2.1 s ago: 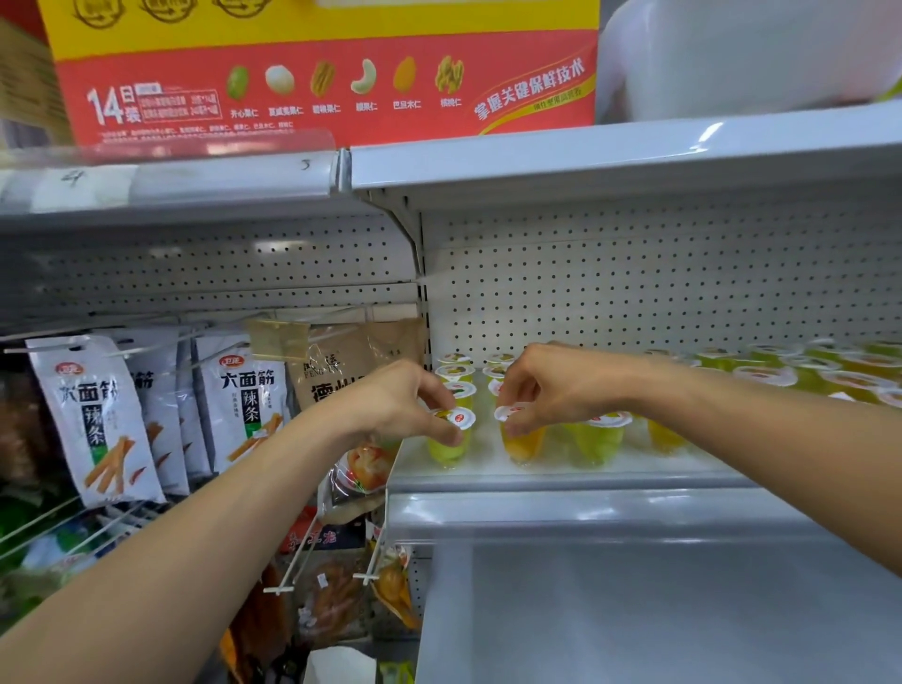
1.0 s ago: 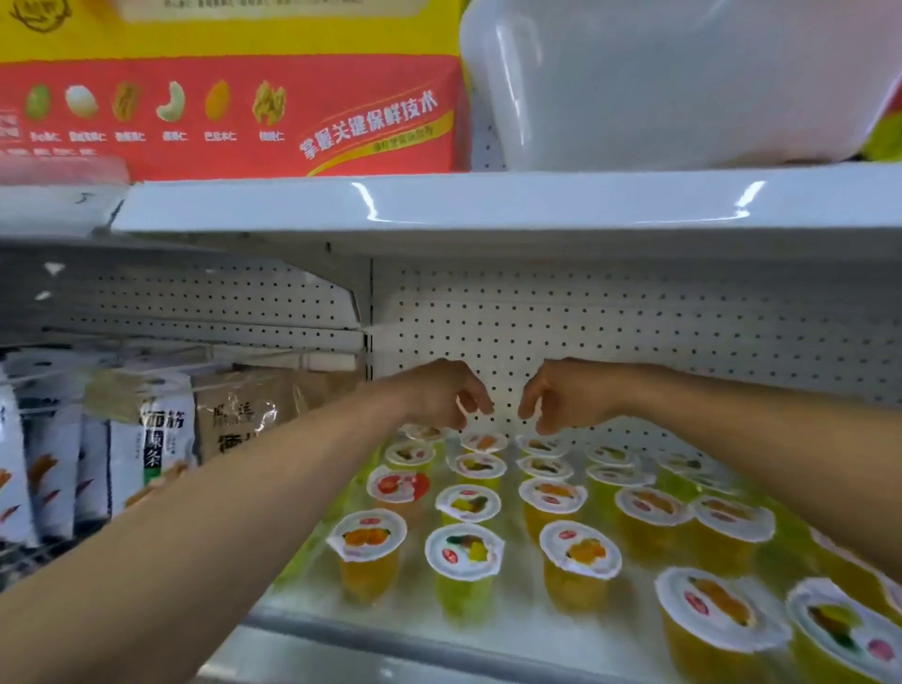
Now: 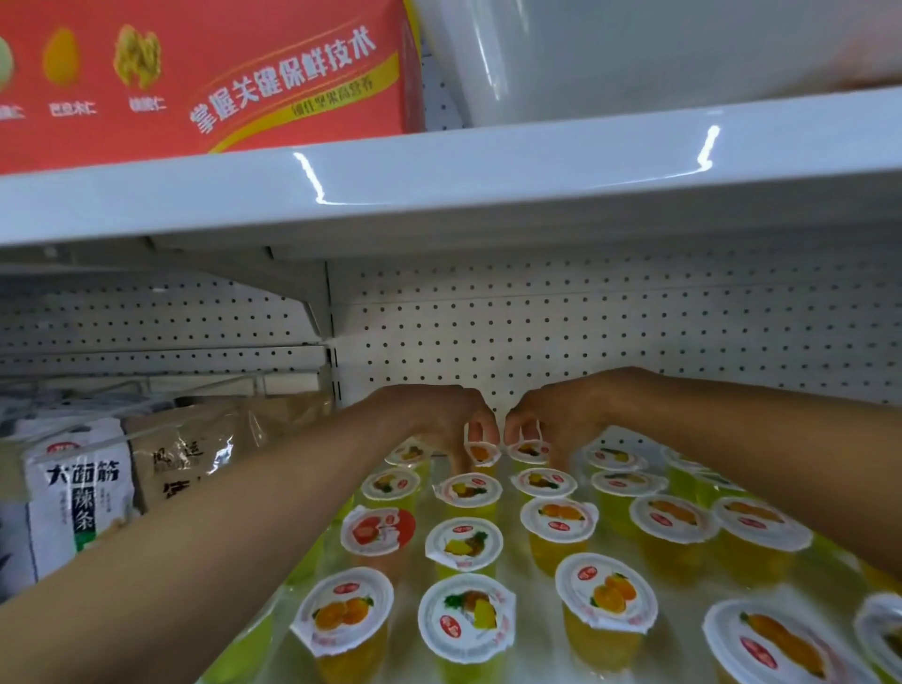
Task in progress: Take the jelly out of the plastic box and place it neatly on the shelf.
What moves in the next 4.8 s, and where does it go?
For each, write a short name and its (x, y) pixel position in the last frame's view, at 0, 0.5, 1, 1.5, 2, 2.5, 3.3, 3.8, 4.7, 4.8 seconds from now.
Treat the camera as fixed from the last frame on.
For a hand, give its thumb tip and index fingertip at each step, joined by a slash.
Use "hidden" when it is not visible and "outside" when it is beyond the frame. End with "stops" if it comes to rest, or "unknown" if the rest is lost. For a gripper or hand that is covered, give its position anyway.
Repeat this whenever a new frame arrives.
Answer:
orange jelly cup: (558, 530) (558, 530) (558, 530) (558, 530) (558, 530) (557, 544) (554, 556) (559, 554) (559, 548) (566, 545)
left hand: (470, 478)/(496, 443) (465, 476)/(498, 441) (467, 462)/(477, 445) (479, 511)/(477, 478) (484, 488)/(485, 462) (495, 554)/(487, 532) (488, 554)/(482, 538) (508, 494)/(536, 471) (517, 492)/(570, 452) (525, 461)/(556, 433)
right hand: (545, 483)/(508, 448) (547, 479)/(510, 443) (524, 446)/(520, 438) (513, 498)/(541, 479) (509, 475)/(536, 468) (520, 526)/(578, 506) (528, 530)/(574, 506) (526, 534)/(573, 508) (520, 521)/(553, 479) (530, 494)/(580, 471)

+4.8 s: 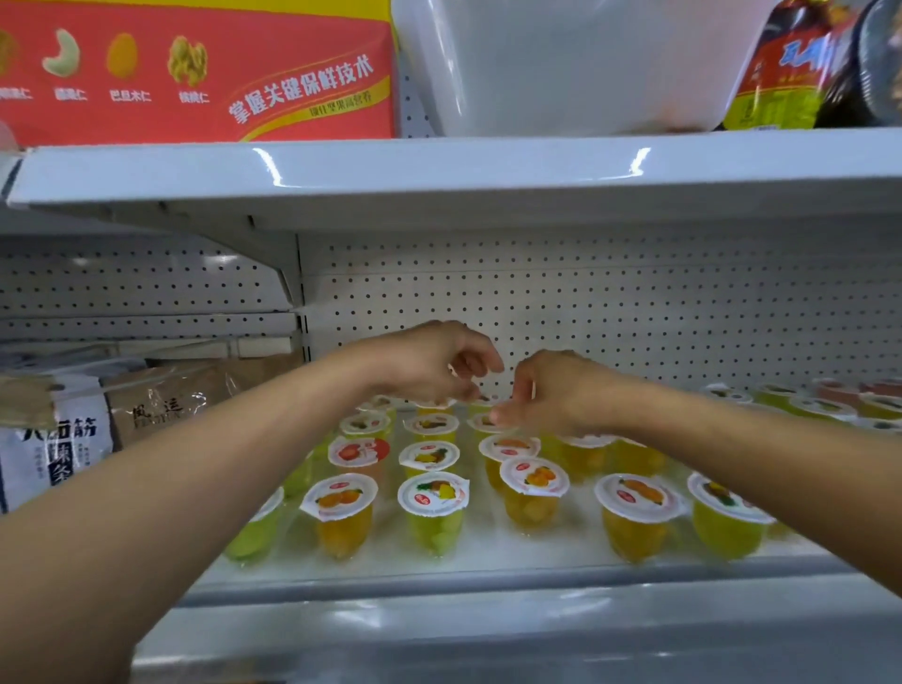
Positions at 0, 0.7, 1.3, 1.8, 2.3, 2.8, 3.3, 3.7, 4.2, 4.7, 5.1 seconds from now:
orange jelly cup: (533, 491) (533, 506) stops
yellow-green jelly cup: hidden hidden hidden hidden hidden (548, 404) (548, 404) (548, 399) (553, 395) (551, 395) (565, 393)
green jelly cup: hidden hidden hidden hidden hidden hidden (613, 400) (609, 398) (598, 395) (594, 393) (606, 394)
left hand: (476, 395)/(501, 373) (484, 522)/(438, 472) (445, 546)/(461, 484) (439, 570)/(455, 469) (443, 549)/(447, 494) (449, 405)/(448, 398) (514, 375)/(558, 371) (524, 414)/(565, 394) (542, 419)/(561, 389) (538, 415)/(559, 389) (538, 383)/(569, 359)
right hand: (480, 415)/(518, 402) (494, 510)/(521, 472) (503, 538)/(500, 490) (523, 542)/(518, 483) (522, 539)/(519, 478) (576, 394)/(573, 384) (629, 392)/(596, 376) (631, 413)/(570, 399) (607, 417)/(567, 391) (597, 411)/(567, 385) (621, 383)/(578, 362)

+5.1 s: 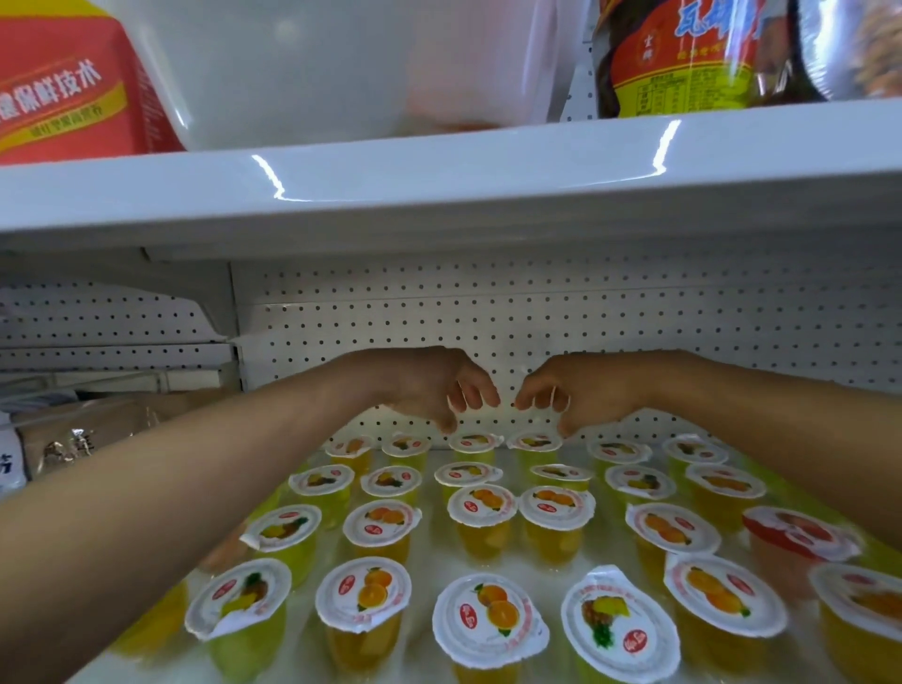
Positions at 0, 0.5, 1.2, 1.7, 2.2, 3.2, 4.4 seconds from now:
green jelly cup: (561, 475) (579, 478) (567, 470) (557, 472) (555, 473) (551, 475) (552, 480)
orange jelly cup: (482, 519) (482, 519) (482, 519) (483, 518) (486, 525) (482, 541) (482, 541)
orange jelly cup: (555, 520) (555, 520) (555, 520) (555, 520) (556, 525) (570, 539) (570, 539)
left hand: (452, 432)/(497, 403) (441, 502)/(498, 467) (443, 505)/(491, 459) (495, 513)/(524, 472) (468, 549)/(524, 479) (473, 491)/(469, 462) (556, 447)/(560, 421)
right hand: (556, 433)/(512, 406) (591, 494)/(524, 466) (573, 498)/(537, 447) (563, 475)/(529, 446) (549, 547)/(533, 497) (536, 484)/(533, 454) (705, 422)/(681, 404)

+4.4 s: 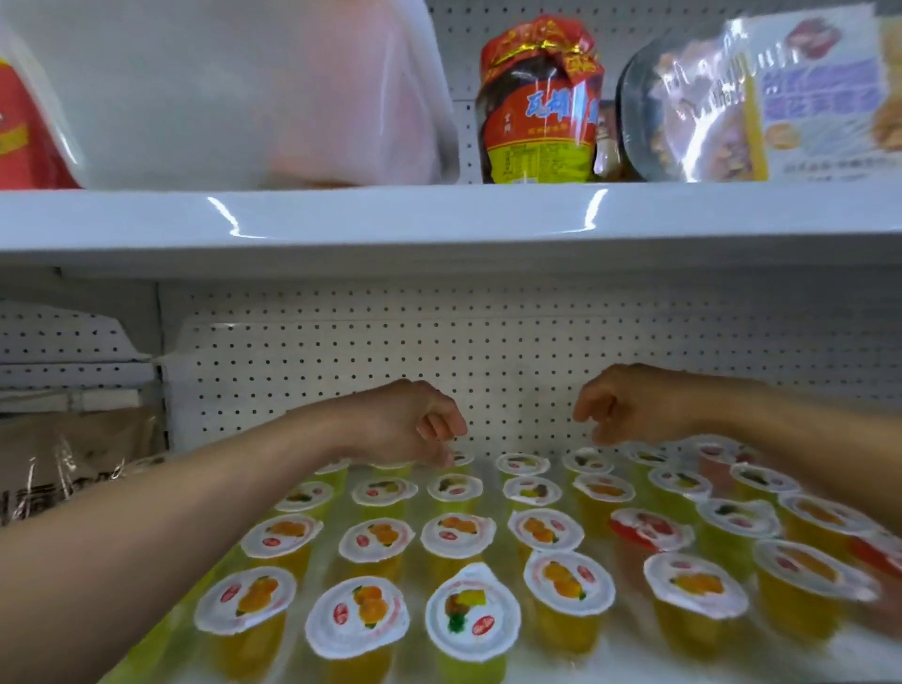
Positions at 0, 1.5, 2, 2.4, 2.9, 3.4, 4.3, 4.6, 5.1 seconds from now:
green jelly cup: (588, 464) (569, 454) stops
green pineapple jelly cup: (531, 494) (531, 494) (531, 494) (534, 493) (538, 488) (550, 490) stops
orange jelly cup: (545, 534) (545, 534) (545, 534) (545, 534) (545, 534) (545, 534) (563, 530) stops
left hand: (456, 459)/(465, 435) (500, 484)/(536, 454) (510, 480)/(550, 449) (527, 509)/(554, 480) (529, 507)/(553, 463) (530, 540)/(575, 503) (551, 546)/(564, 499) (550, 554)/(570, 502) (571, 494)/(577, 464)
right hand: (587, 435)/(572, 420) (561, 469)/(543, 441) (580, 446)/(570, 434) (597, 503)/(578, 475) (594, 491)/(581, 474) (632, 504)/(605, 486) (633, 541)/(625, 513) (630, 536)/(629, 515) (643, 518)/(627, 489)

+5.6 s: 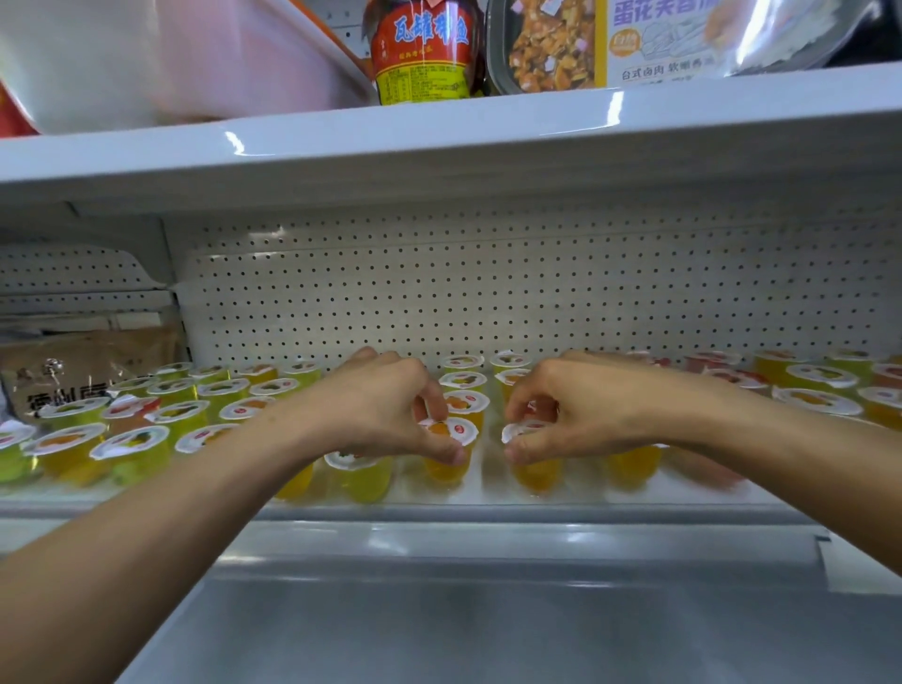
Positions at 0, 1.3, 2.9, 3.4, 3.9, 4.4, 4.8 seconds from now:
green jelly cup: hidden (599, 355) (578, 362) (578, 361) (583, 360) (589, 358) (594, 357)
pink strawberry jelly cup: hidden (661, 354) (630, 356) (632, 357) hidden hidden hidden
green pineapple jelly cup: hidden (584, 382) (584, 382) (584, 382) (588, 380) (596, 377) (611, 377)
left hand: (473, 457)/(449, 417) (564, 362)/(566, 351) (567, 381)/(598, 356) (565, 377)/(597, 348) (568, 396)/(600, 373) (580, 397)/(609, 374) (584, 375)/(607, 342)
right hand: (496, 452)/(509, 423) (664, 341)/(652, 338) (622, 366)/(608, 346) (620, 365)/(608, 345) (654, 376)/(630, 367) (651, 374)/(630, 369) (655, 361)/(636, 357)

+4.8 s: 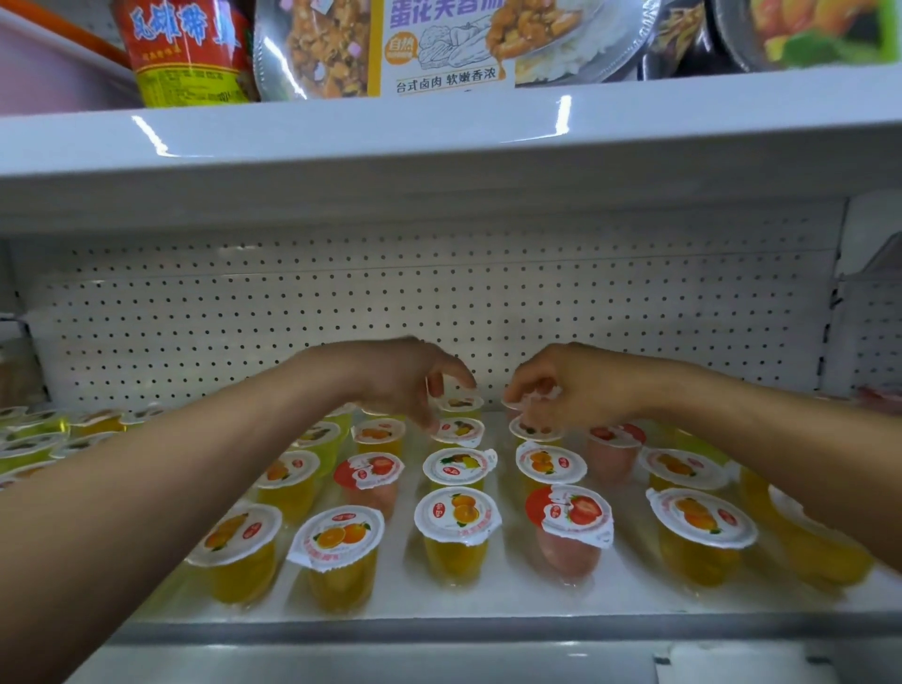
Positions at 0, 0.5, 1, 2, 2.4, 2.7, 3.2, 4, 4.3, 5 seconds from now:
pink strawberry jelly cup: (569, 529) (569, 529) (572, 538) (582, 544) stops
pink strawberry jelly cup: hidden hidden hidden hidden hidden hidden (624, 405) (596, 405) (585, 401) (624, 396)
yellow jelly cup: hidden hidden hidden hidden hidden hidden (693, 405) (670, 399) (657, 395) (683, 397)
left hand: (441, 430)/(476, 388) (491, 488)/(448, 491) (495, 552)/(471, 493) (485, 485)/(449, 454) (482, 489)/(462, 463) (478, 486)/(463, 461) (569, 390)/(546, 396) (638, 421)/(620, 392) (623, 412)/(606, 388) (599, 439)/(626, 409)
right hand: (516, 415)/(502, 408) (512, 463)/(523, 467) (528, 539)/(544, 522) (515, 478)/(538, 456) (522, 486)/(528, 458) (509, 434)/(528, 427) (664, 368)/(654, 357) (660, 412)/(651, 395) (645, 404)/(626, 381) (699, 426)/(669, 407)

